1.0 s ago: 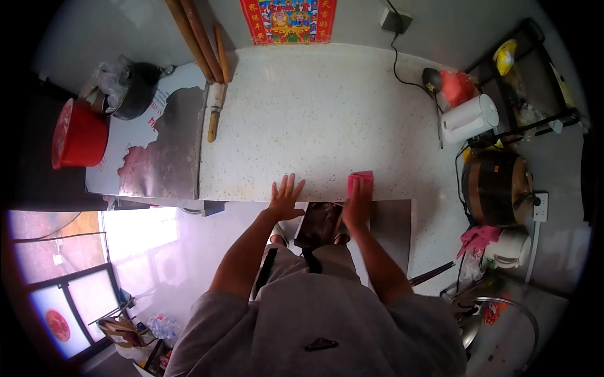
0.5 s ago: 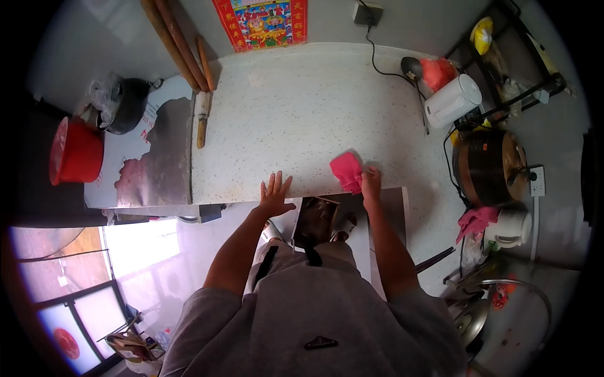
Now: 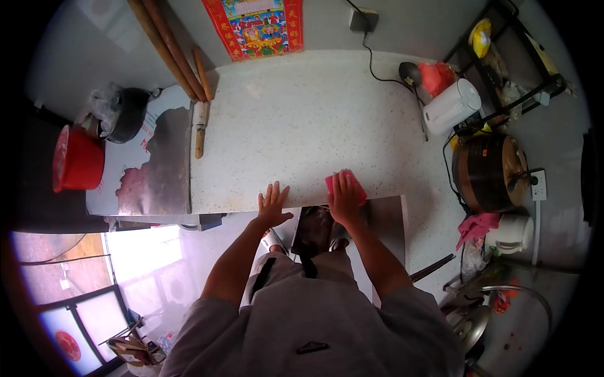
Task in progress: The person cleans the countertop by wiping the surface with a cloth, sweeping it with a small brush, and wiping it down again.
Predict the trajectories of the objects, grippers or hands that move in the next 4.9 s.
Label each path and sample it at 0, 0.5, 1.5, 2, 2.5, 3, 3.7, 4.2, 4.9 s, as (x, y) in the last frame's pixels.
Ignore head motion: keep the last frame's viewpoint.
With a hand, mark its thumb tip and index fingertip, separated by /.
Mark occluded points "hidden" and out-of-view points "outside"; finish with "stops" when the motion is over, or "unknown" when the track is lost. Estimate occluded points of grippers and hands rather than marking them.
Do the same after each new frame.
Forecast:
folded pink cloth: (345, 187) (354, 184) (374, 132) stops
left hand: (291, 218)/(287, 187) (306, 192)/(304, 167) (335, 123)/(333, 106) (336, 123)/(333, 106) (334, 124)/(332, 107) (335, 190)/(341, 178) (329, 218)/(331, 213) (330, 212)/(339, 198) (386, 179)/(395, 157)
right hand: (330, 194)/(336, 174) (343, 192)/(348, 171) (363, 136)/(368, 119) (361, 76)/(361, 67) (357, 124)/(358, 121) (351, 191)/(351, 186) (335, 215)/(338, 214) (347, 208)/(347, 208) (410, 177)/(417, 168)

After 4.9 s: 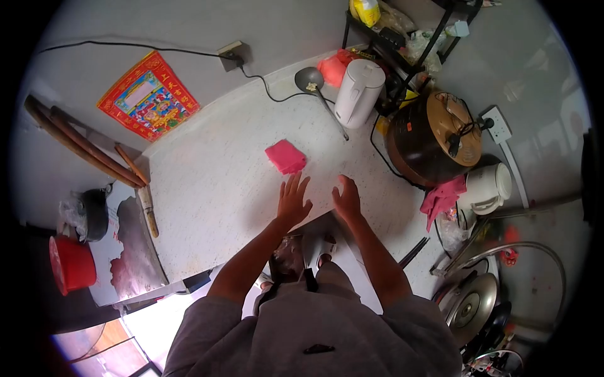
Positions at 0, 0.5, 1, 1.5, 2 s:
dark chopstick: (335, 117) (335, 117) (326, 110) (327, 153) (314, 206)
left hand: (308, 202)/(307, 177) (310, 183)/(309, 163) (301, 180)/(301, 165) (310, 189)/(311, 180) (303, 236)/(302, 232)
right hand: (334, 188)/(340, 176) (335, 150)/(337, 138) (333, 143)/(334, 133) (323, 182)/(329, 176) (296, 247)/(301, 243)

